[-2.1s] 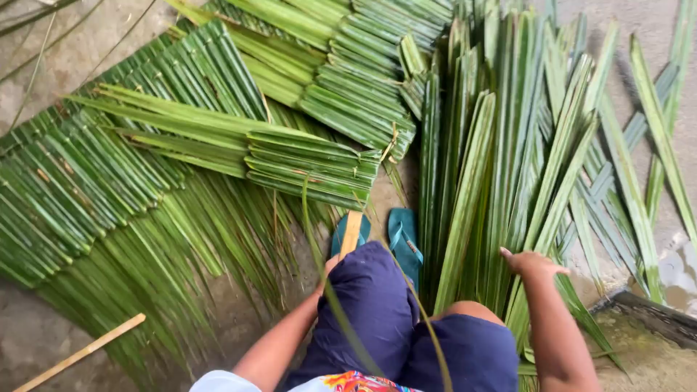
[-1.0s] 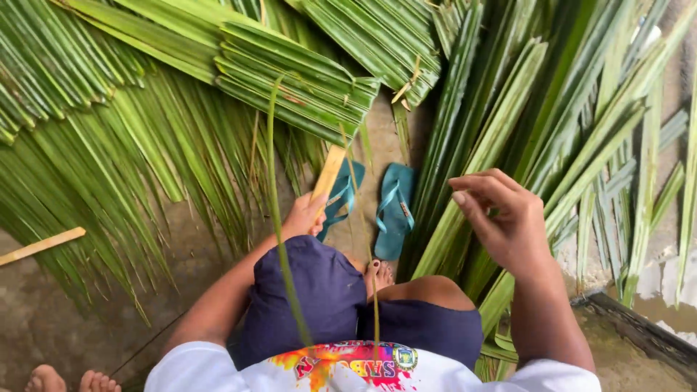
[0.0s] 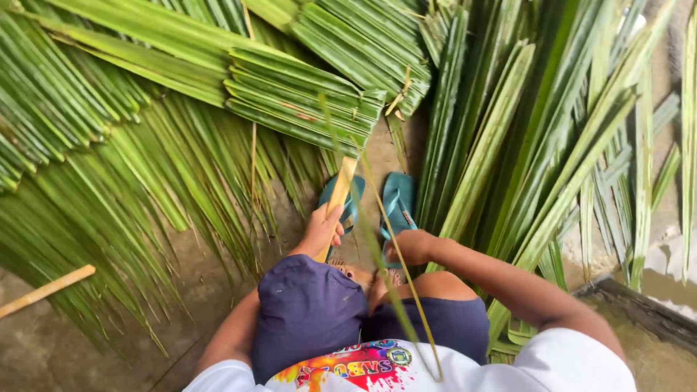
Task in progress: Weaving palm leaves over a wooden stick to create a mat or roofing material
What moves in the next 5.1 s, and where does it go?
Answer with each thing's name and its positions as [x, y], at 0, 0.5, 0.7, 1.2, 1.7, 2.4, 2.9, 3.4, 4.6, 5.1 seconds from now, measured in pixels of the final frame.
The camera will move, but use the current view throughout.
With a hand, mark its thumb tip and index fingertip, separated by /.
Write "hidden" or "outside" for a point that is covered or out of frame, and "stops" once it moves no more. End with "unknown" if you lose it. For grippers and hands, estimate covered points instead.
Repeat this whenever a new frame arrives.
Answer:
pair of long dark green palm leaves: hidden hidden hidden [534, 97] [513, 116] [497, 106] [483, 97] [466, 133] [403, 210] [345, 170]
single long grey-green palm leaf: hidden hidden hidden hidden hidden hidden hidden [444, 86] [466, 131] [466, 131]
left hand: [340, 206]/[340, 214] [349, 199]/[336, 209] [347, 196]/[328, 204] [338, 182]/[327, 193] [352, 195]/[348, 202] [390, 209]/[382, 211] [394, 209]/[385, 214] [420, 161]/[418, 150] [367, 202]/[367, 203] [323, 165]/[327, 168]
right hand: [394, 255]/[395, 253] [524, 150]/[534, 142] [522, 115]/[556, 100] [487, 114]/[505, 110] [484, 142]/[500, 122] unknown

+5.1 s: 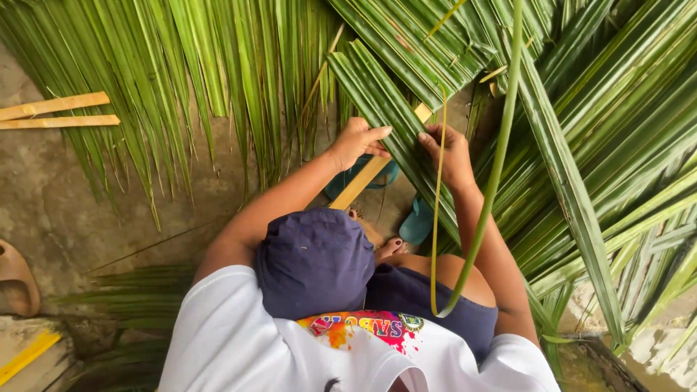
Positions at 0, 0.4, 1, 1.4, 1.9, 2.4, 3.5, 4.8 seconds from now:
partly woven palm leaf panel on a wooden stick: [412, 41] [412, 41] [412, 41] [412, 41] [412, 41] [413, 48] [409, 53] [400, 3]
pair of long dark green palm leaves: [412, 147] [399, 129] [416, 139] [424, 132] [422, 130] [419, 132] [416, 137] [440, 125]
teal flip-flop: [363, 176] [363, 176] [363, 176] [363, 176] [363, 176] [363, 176] [363, 176] [379, 219]
left hand: [391, 130]/[390, 133] [388, 124]/[388, 127] [374, 86]/[371, 87] [373, 79]/[368, 83] [379, 85]/[378, 93] [409, 109]/[398, 103] [404, 114]/[390, 104] [414, 89]/[395, 80]
right hand: [419, 139]/[422, 134] [410, 128]/[413, 126] [426, 153]/[439, 147] [429, 134]/[442, 120] [425, 130]/[437, 117] [415, 128]/[426, 112] [409, 132]/[419, 120] [388, 238]/[402, 241]

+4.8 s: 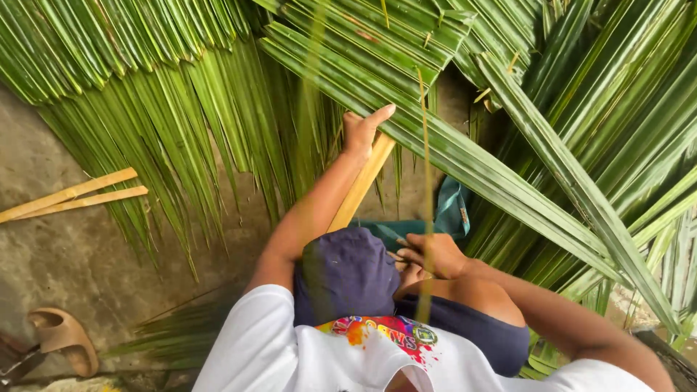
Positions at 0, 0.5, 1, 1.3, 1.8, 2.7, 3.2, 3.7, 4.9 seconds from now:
partly woven palm leaf panel on a wooden stick: [381, 38] [392, 48] [397, 62] [399, 66] [394, 59] [407, 48] stops
pair of long dark green palm leaves: [430, 136] [430, 133] [437, 136] [434, 134] [436, 132] [428, 123] [415, 124] [413, 123] [363, 85]
teal flip-flop: [390, 233] [397, 257] [402, 269] [402, 269] [402, 269] hidden hidden hidden hidden
teal flip-flop: [452, 207] [452, 207] [445, 210] [433, 197] [367, 228] [391, 237] stops
right hand: [402, 251]/[416, 252] [389, 278]/[396, 281] [429, 208]/[449, 196] [431, 228]/[430, 221] [362, 260]/[362, 249] [411, 140]/[437, 111] [420, 137]/[438, 116] [419, 143]/[439, 117] [416, 104]/[425, 110]

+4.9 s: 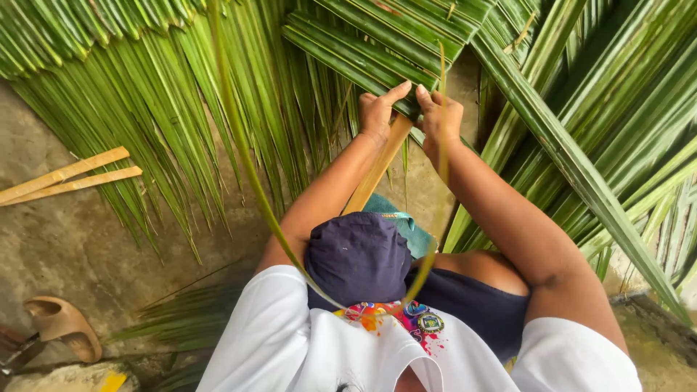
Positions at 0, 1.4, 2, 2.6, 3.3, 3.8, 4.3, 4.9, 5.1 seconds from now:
partly woven palm leaf panel on a wooden stick: [408, 27] [398, 34] [404, 27] [405, 25] [398, 30] [391, 31] [397, 29] [391, 25] [393, 24]
pair of long dark green palm leaves: [365, 65] [346, 57] [353, 56] [351, 55] [350, 54] [339, 54] [344, 51] [337, 48] [338, 47]
left hand: [415, 79]/[386, 96] [354, 82]/[361, 87] [368, 85]/[365, 91] [363, 83]/[357, 84] [367, 83]/[373, 78] [388, 76]/[389, 81] [396, 73]/[396, 76] [397, 75]/[397, 79] [398, 76]/[399, 85]
right hand: [422, 85]/[430, 91] [410, 76]/[409, 77] [418, 76]/[421, 79] [416, 77]/[421, 83] [413, 73]/[417, 75] [410, 75]/[410, 75] [416, 66]/[406, 62] [421, 66]/[418, 64] [414, 61]/[422, 60]

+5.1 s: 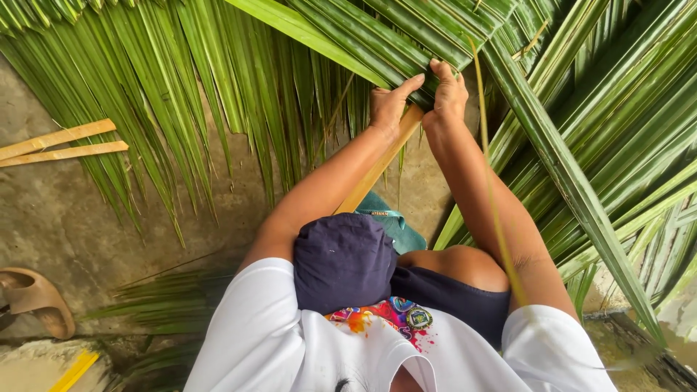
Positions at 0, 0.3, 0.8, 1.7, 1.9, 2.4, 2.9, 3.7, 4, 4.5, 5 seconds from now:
partly woven palm leaf panel on a wooden stick: [419, 24] [420, 24] [415, 30] [389, 54] [389, 55] [387, 58] [388, 56] [389, 60] [386, 53] [387, 51] [373, 55]
pair of long dark green palm leaves: [359, 41] [360, 41] [361, 42] [341, 80] [339, 81] [339, 83] [339, 80] [346, 84] [343, 75] [344, 73] [338, 72]
left hand: [419, 80]/[418, 89] [418, 79]/[416, 92] [418, 75]/[417, 83] [401, 109]/[387, 113] [406, 105]/[390, 112] [402, 113]/[386, 117] [392, 122]/[379, 118] [409, 111]/[391, 111] [408, 103]/[393, 120] [403, 101]/[389, 112] [400, 102]/[387, 117]
right hand: [435, 66]/[442, 65] [448, 66]/[441, 67] [427, 118]/[418, 111] [411, 100]/[407, 104] [408, 91]/[402, 96] [412, 104]/[417, 101] [408, 93]/[417, 97] [433, 109]/[423, 114] [415, 130]/[404, 133] [402, 144]/[397, 147] [407, 139]/[400, 144]

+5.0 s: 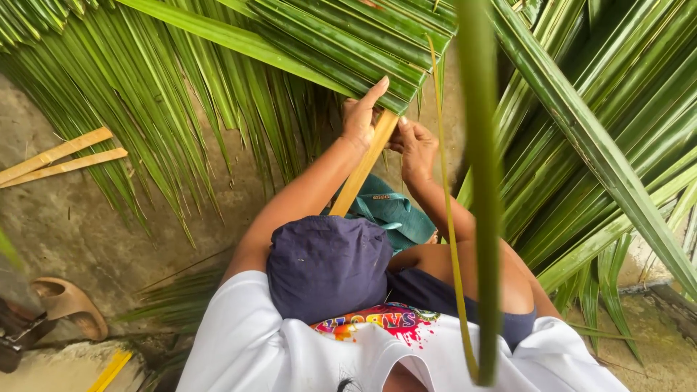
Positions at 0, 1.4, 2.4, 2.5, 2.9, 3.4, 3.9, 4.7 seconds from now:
partly woven palm leaf panel on a wooden stick: [359, 30] [366, 6] [370, 10] stops
pair of long dark green palm leaves: [325, 54] [331, 49] [332, 51] [336, 49] [331, 50] [329, 49] [330, 44] [340, 39]
left hand: [393, 79]/[382, 97] [401, 66]/[381, 89] [407, 67]/[390, 84] [405, 70]/[390, 85] [404, 69]/[388, 87] [402, 70]/[383, 88] [397, 67]/[384, 76] [401, 60]/[384, 85]
right hand: [406, 118]/[399, 124] [412, 53]/[411, 63] [414, 53]/[421, 60] [415, 54]/[422, 60] [409, 59]/[419, 62] [418, 55]/[423, 59] [417, 85]/[410, 95] [422, 88]/[411, 90]

